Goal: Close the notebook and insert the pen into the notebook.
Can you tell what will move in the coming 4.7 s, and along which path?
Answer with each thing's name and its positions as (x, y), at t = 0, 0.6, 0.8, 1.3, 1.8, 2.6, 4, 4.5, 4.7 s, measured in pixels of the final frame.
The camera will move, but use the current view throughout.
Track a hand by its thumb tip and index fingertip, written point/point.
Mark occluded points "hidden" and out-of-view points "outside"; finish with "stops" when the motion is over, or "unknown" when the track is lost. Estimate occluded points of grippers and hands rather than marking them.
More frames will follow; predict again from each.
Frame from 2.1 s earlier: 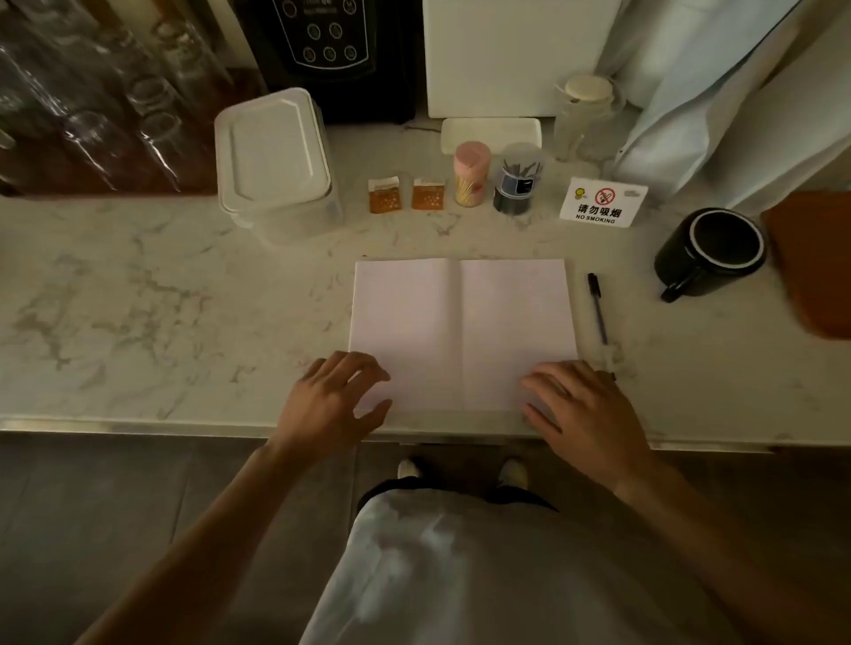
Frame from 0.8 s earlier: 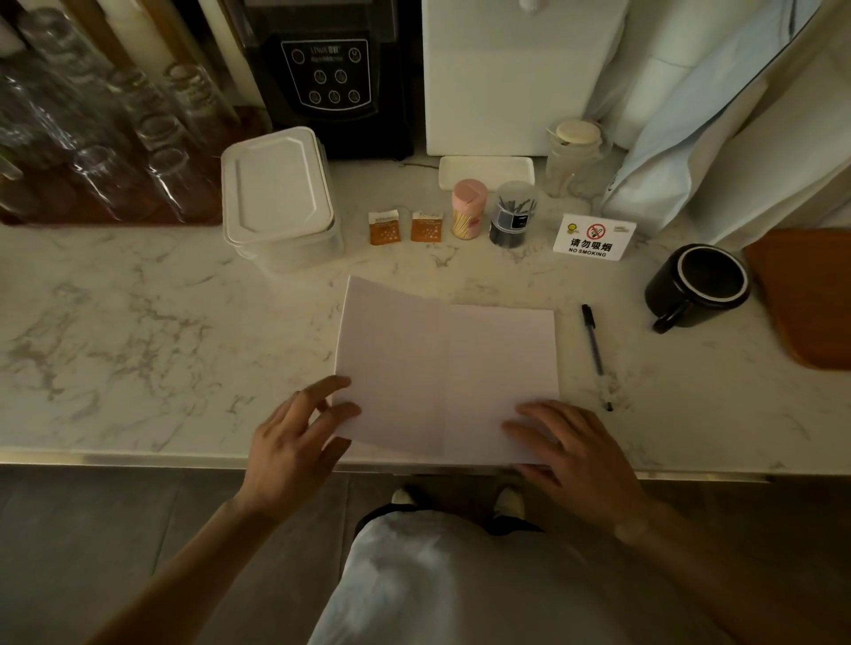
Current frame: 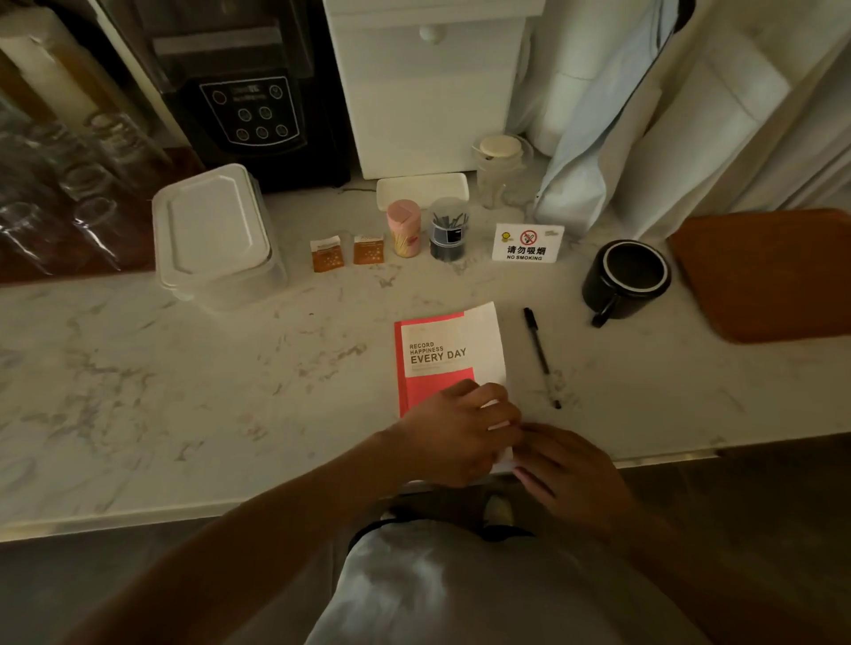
red and white notebook: (452, 375) (457, 380) (459, 391) (456, 392) (462, 398) (461, 397) (466, 399) (466, 407) (444, 399)
black pen: (541, 355) (541, 355) (541, 355) (552, 351) (472, 250) (428, 301) (419, 315) (412, 314) (388, 308)
left hand: (497, 453)/(513, 432) (492, 426)/(510, 404) (443, 367)/(448, 339) (425, 353)/(416, 313) (430, 357)/(418, 318) (431, 348)/(419, 311) (427, 344)/(433, 343) (423, 347)/(430, 346) (400, 341)/(406, 340)
right hand: (520, 471)/(512, 452) (545, 384)/(542, 372) (533, 342)/(536, 314) (530, 322)/(527, 304) (470, 220)/(478, 193) (427, 267)/(431, 256) (410, 300)/(412, 297) (409, 301)/(408, 301) (439, 313)/(461, 273)

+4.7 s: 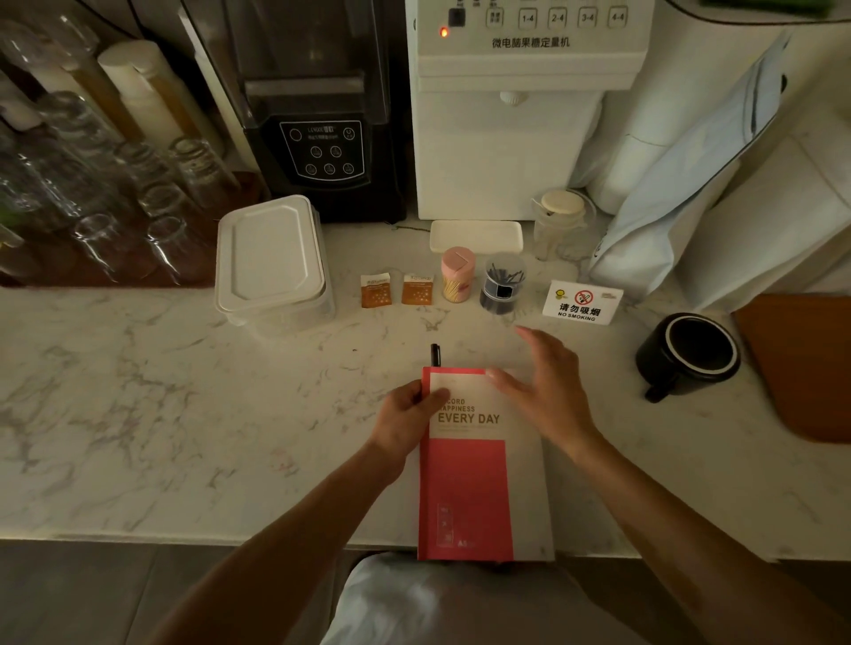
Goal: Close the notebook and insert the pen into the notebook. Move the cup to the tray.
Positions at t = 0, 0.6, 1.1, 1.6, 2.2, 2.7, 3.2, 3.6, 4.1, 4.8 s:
red and white notebook: (484, 460) (435, 482) (420, 494) (324, 481) (226, 434) (231, 420) (224, 413) (226, 391) stops
black pen: (436, 356) (382, 368) (364, 380) (278, 369) (197, 341) (204, 334) (194, 330) stops
left hand: (445, 393)/(451, 392) (388, 424)/(394, 416) (349, 512)/(356, 495) (248, 498)/(257, 486) (151, 430)/(157, 429) (155, 419)/(160, 404) (155, 479)/(165, 411) (162, 472)/(169, 420) (287, 496)/(297, 480) (444, 474)/(436, 459)
right hand: (489, 370)/(515, 330) (477, 488)/(482, 450) (459, 500)/(464, 459) (354, 484)/(366, 449) (239, 431)/(246, 406) (245, 425)/(269, 390) (205, 471)/(253, 407) (212, 462)/(252, 421) (351, 490)/(356, 486) (511, 470)/(512, 470)

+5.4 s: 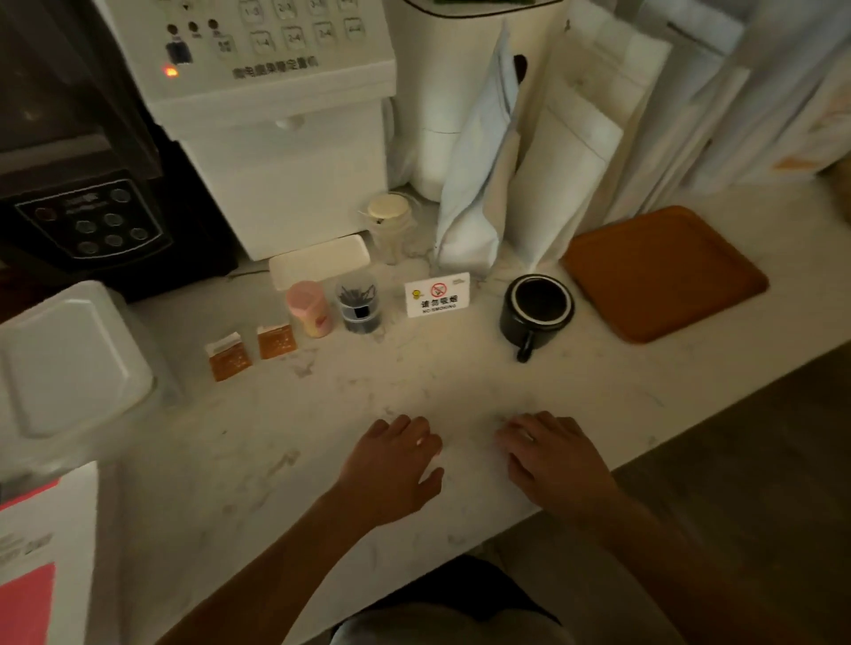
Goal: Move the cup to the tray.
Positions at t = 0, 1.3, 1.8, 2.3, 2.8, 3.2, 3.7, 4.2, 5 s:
black mug: (536, 313) (510, 310) (532, 306) (540, 309) (531, 328) (531, 334) (529, 337) (532, 336) (614, 345)
left hand: (436, 473)/(428, 455) (504, 372)/(512, 368) (524, 336)/(534, 330) (533, 321)/(534, 327) (515, 337)/(525, 347) (513, 343)/(526, 350) (511, 343)/(518, 353) (512, 337)/(513, 351) (596, 356)/(607, 374)
right hand: (516, 466)/(506, 448) (594, 410)/(577, 371) (592, 409)/(577, 370) (591, 412)/(576, 371) (593, 412)/(577, 368) (592, 411)/(577, 370) (594, 411)/(577, 369) (592, 410)/(578, 369) (685, 398)/(669, 365)

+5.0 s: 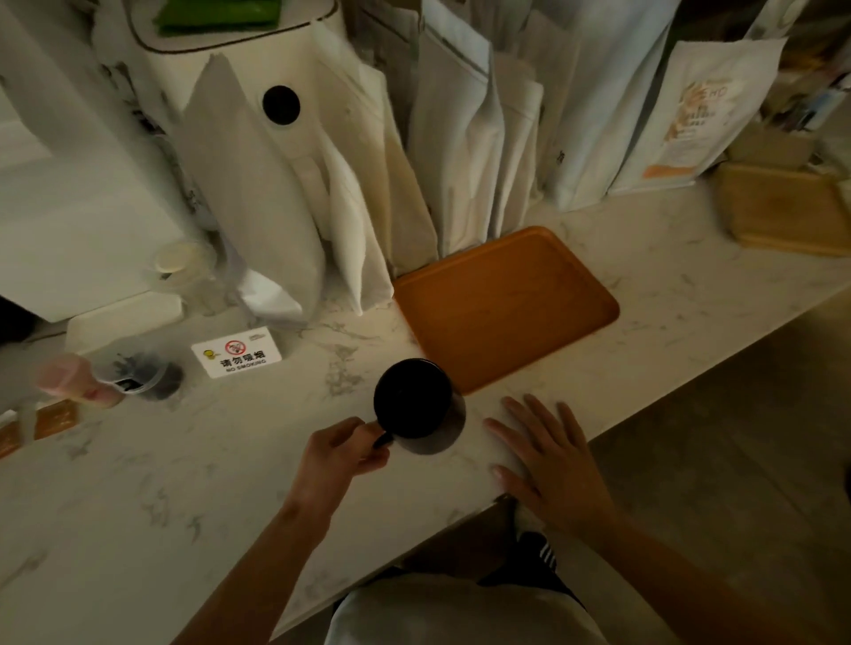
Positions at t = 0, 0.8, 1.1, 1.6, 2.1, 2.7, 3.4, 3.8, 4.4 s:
black mug: (419, 406) (628, 278) (630, 233) (601, 210) (588, 212) (586, 213) (583, 217) (583, 217) hidden
left hand: (379, 427)/(386, 449) (601, 290)/(614, 293) (624, 251)/(631, 260) (622, 228)/(637, 233) (609, 227)/(621, 233) (610, 236)/(608, 244) (602, 328)/(598, 328) (535, 455)/(522, 438) outside
right hand: (498, 464)/(494, 420) (658, 301)/(648, 270) (650, 298)/(645, 269) (648, 300)/(642, 272) (650, 298)/(642, 273) (652, 296)/(644, 271) (660, 303)/(642, 283) (602, 412)/(586, 407) (375, 620)/(374, 602)

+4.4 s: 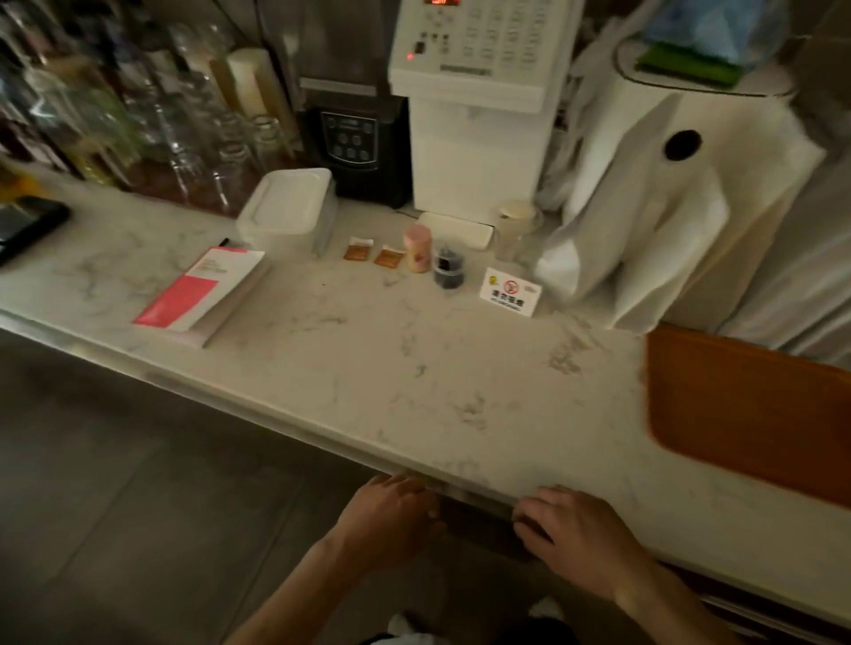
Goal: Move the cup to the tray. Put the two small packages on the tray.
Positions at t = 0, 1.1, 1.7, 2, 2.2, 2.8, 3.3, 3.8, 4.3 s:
small orange and white packet: (358, 249) (358, 249) (358, 249) (362, 252) (365, 255) (369, 258) (364, 255) (359, 253) (335, 251)
small orange and white packet: (390, 257) (390, 257) (390, 257) (390, 257) (390, 246) (384, 256) (379, 264) (376, 264) (372, 282)
left hand: (445, 517)/(446, 499) (367, 375)/(366, 373) (340, 284)/(345, 275) (360, 257)/(368, 243) (357, 249)/(365, 235) (362, 251)/(369, 239) (366, 252)/(372, 232) (349, 244)/(366, 234) (332, 256)/(338, 248)
right hand: (512, 518)/(508, 512) (414, 380)/(422, 385) (368, 291)/(375, 285) (374, 260)/(378, 249) (380, 260)/(383, 249) (385, 256)/(389, 251) (378, 256)/(387, 246) (379, 255)/(386, 245) (362, 285)/(371, 271)

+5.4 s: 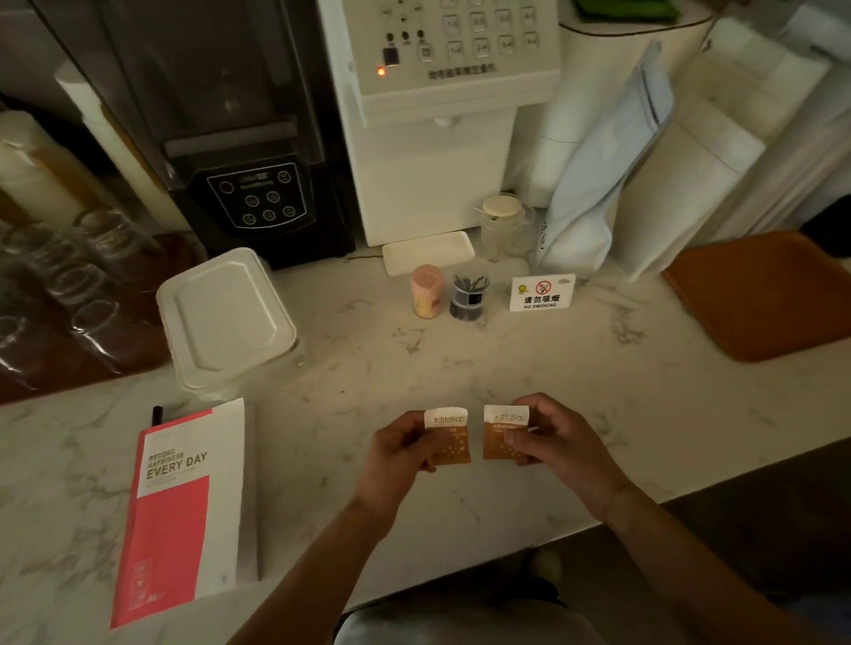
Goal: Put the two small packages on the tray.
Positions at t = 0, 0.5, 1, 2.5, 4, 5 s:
small orange and white packet: (448, 436) (609, 411) (646, 384) (732, 310) (720, 271) (706, 258)
small orange and white packet: (505, 432) (662, 412) (705, 383) (759, 302) (743, 266) (727, 254)
left hand: (440, 435)/(448, 422) (598, 408)/(598, 396) (626, 383)/(629, 375) (715, 302)/(703, 299) (754, 306)/(710, 288) (734, 292)/(696, 272)
right hand: (504, 437)/(504, 417) (664, 411)/(664, 393) (704, 385)/(699, 367) (753, 293)/(746, 285) (760, 303)/(727, 288) (738, 289)/(710, 272)

